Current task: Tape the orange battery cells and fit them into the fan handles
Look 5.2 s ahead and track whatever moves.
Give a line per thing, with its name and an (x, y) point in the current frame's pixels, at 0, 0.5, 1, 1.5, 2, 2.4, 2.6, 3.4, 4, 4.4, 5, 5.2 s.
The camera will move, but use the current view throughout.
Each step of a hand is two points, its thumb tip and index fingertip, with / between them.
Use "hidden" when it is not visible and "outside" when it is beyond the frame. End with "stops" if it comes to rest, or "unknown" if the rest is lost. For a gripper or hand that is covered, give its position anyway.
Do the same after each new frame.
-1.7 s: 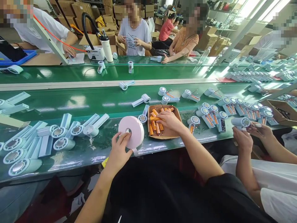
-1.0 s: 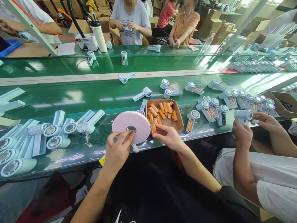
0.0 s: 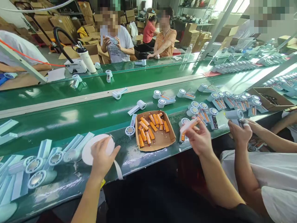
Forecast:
orange battery cell: (190, 126) (182, 135) (158, 109) (110, 109) (113, 112) (116, 115) (116, 112) (115, 101) (128, 102) stops
light blue handheld fan: (166, 102) (169, 99) (118, 111) (115, 117) (117, 116) (116, 116) (116, 116) (114, 105) (126, 107) stops
light blue handheld fan: (138, 107) (138, 107) (138, 107) (138, 107) (138, 107) (138, 107) (138, 107) (152, 102) (153, 102) (147, 103) (106, 123) (110, 131)
light blue handheld fan: (119, 94) (119, 94) (119, 94) (119, 94) (119, 94) (119, 94) (119, 94) (119, 94) (132, 90) (119, 148) (129, 151) (129, 151)
left hand: (115, 144)/(111, 136) (171, 106)/(169, 103) (118, 115)/(121, 115) (120, 118)/(120, 116) (124, 118)/(123, 115) (125, 116)/(125, 113) (125, 113)/(125, 110) (120, 103)/(120, 103) (132, 96)/(131, 92) (116, 151)/(117, 145) (106, 161)/(105, 148) (100, 167)/(102, 152)
right hand: (187, 126)/(193, 118) (181, 140)/(183, 132) (159, 116)/(167, 109) (120, 112)/(121, 107) (124, 113)/(123, 110) (127, 116)/(124, 113) (128, 117)/(126, 114) (155, 109)/(150, 105) (156, 105)/(152, 102) (148, 108)/(145, 104) (108, 126)/(110, 124) (109, 132)/(111, 129)

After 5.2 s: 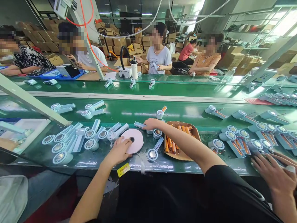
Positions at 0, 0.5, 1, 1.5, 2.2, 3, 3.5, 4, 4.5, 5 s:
white foam tape roll: (132, 141) (123, 139) (146, 142) (154, 149) (151, 145) (126, 149) stops
orange battery cell: hidden hidden (180, 143) (190, 147) (173, 147) (198, 139) (203, 145) (179, 111) (162, 112) hidden
light blue handheld fan: (144, 127) (146, 126) (146, 126) (146, 126) (146, 126) (146, 126) (150, 122) (156, 114) (157, 114) (159, 115)
left hand: (128, 154)/(132, 143) (132, 148)/(126, 136) (145, 156)/(146, 143) (146, 160)/(154, 151) (144, 154)/(153, 149) (133, 154)/(130, 143) (153, 126)/(147, 125) (153, 118)/(154, 117) (157, 113)/(157, 114) (162, 113)/(160, 113)
right hand: (142, 127)/(143, 126) (146, 186)/(149, 186) (181, 146)/(181, 142) (184, 151)/(189, 150) (169, 154)/(169, 141) (198, 140)/(203, 133) (203, 148)/(209, 143) (177, 115)/(180, 109) (161, 116)/(159, 113) (158, 119)/(158, 117)

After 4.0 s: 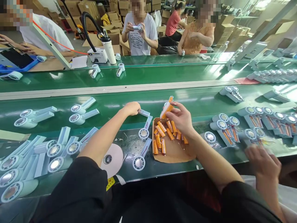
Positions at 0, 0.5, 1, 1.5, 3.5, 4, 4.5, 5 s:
white foam tape roll: (110, 160) (110, 160) (110, 160) (110, 160) hidden (129, 154) (141, 154) (140, 155)
orange battery cell: (166, 111) (146, 109) hidden hidden (183, 135) stops
orange battery cell: hidden hidden hidden hidden hidden (165, 142) (181, 149) (178, 141)
light blue handheld fan: (141, 111) (143, 111) (146, 111) (148, 111) (178, 133) stops
left hand: (139, 114)/(140, 114) (143, 108)/(143, 109) (148, 107)/(147, 107) (151, 108)/(149, 104) unknown
right hand: (164, 114)/(167, 105) (148, 112)/(145, 108) (145, 116)/(145, 113) (148, 114)/(149, 113) outside (167, 147)/(168, 140) (179, 147)/(177, 145) (179, 142)/(177, 131)

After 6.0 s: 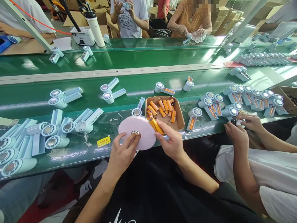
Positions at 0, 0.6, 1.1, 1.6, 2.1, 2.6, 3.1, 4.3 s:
white foam tape roll: (137, 133) (137, 140) (110, 130) (110, 130) (110, 130) (110, 130) (110, 130) (115, 124)
orange battery cell: (158, 127) (160, 121) (184, 111) (197, 99) (162, 86) (159, 89) hidden (181, 89)
light blue handheld fan: (138, 108) (138, 108) (138, 108) (150, 89) (153, 90) (156, 90) (159, 90) (176, 87)
left hand: (131, 144)/(139, 135) (140, 151)/(138, 140) (134, 114)/(131, 110) (145, 96)/(146, 97) (152, 90)/(153, 91) (156, 87)/(156, 88) (160, 88)/(158, 86) (117, 140)/(111, 127)
right hand: (156, 134)/(155, 123) (163, 118)/(165, 114) (185, 114)/(189, 104) (198, 99)/(205, 93) (161, 88)/(158, 84) (159, 92)/(156, 89) (160, 92)/(159, 91) (129, 160)/(131, 158)

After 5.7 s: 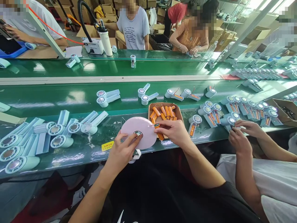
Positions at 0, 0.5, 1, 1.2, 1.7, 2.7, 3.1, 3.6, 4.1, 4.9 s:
white foam tape roll: (138, 133) (127, 137) (138, 135) (115, 130) (107, 124) (107, 124) (107, 124) (108, 126) (108, 125) (132, 130)
orange battery cell: (159, 132) (174, 114) (161, 119) (211, 99) (200, 118) (174, 97) (183, 97) (196, 96) stops
orange battery cell: hidden hidden hidden hidden hidden hidden hidden hidden (154, 122) (162, 118)
light blue handheld fan: (148, 98) (148, 98) (148, 98) (148, 98) (161, 94) (169, 97) (169, 98) (189, 95) stops
left hand: (131, 144)/(142, 136) (131, 149)/(132, 137) (139, 149)/(145, 140) (119, 146)/(121, 135) (157, 100)/(156, 99) (170, 96)/(168, 95) (175, 95)/(173, 92) (114, 136)/(115, 130) (112, 142)/(110, 129) (130, 144)/(135, 134)
right hand: (154, 130)/(155, 126) (169, 118)/(172, 110) (165, 116)/(171, 108) (205, 102)/(208, 97) (201, 117)/(207, 112) (174, 98)/(171, 95) (169, 102)/(169, 99) (181, 112)/(177, 110) (154, 124)/(153, 123) (164, 119)/(162, 116)

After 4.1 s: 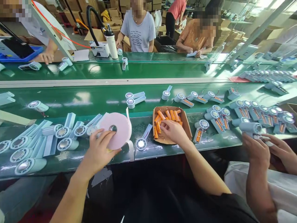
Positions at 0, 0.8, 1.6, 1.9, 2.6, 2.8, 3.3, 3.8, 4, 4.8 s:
white foam tape roll: (114, 130) (137, 136) (142, 137) (122, 139) (116, 130) (116, 130) (116, 130) (116, 130) (116, 130) (107, 128)
orange battery cell: (159, 127) (168, 124) (168, 127) (235, 104) (224, 135) (216, 112) (177, 99) hidden hidden hidden
light blue handheld fan: (167, 94) (167, 94) (167, 94) (167, 94) (173, 98) (174, 99) (175, 99) (180, 98) (179, 97) hidden
left hand: (117, 146)/(115, 134) (135, 149)/(140, 139) (143, 151)/(148, 141) (126, 155)/(126, 141) unknown
right hand: (159, 129)/(158, 127) (171, 126)/(168, 121) (165, 126)/(167, 120) (232, 107)/(233, 102) (227, 136)/(227, 129) (217, 113)/(216, 108) (177, 102)/(174, 98) (175, 106)/(174, 102) (180, 103)/(178, 100) (129, 177)/(138, 180)

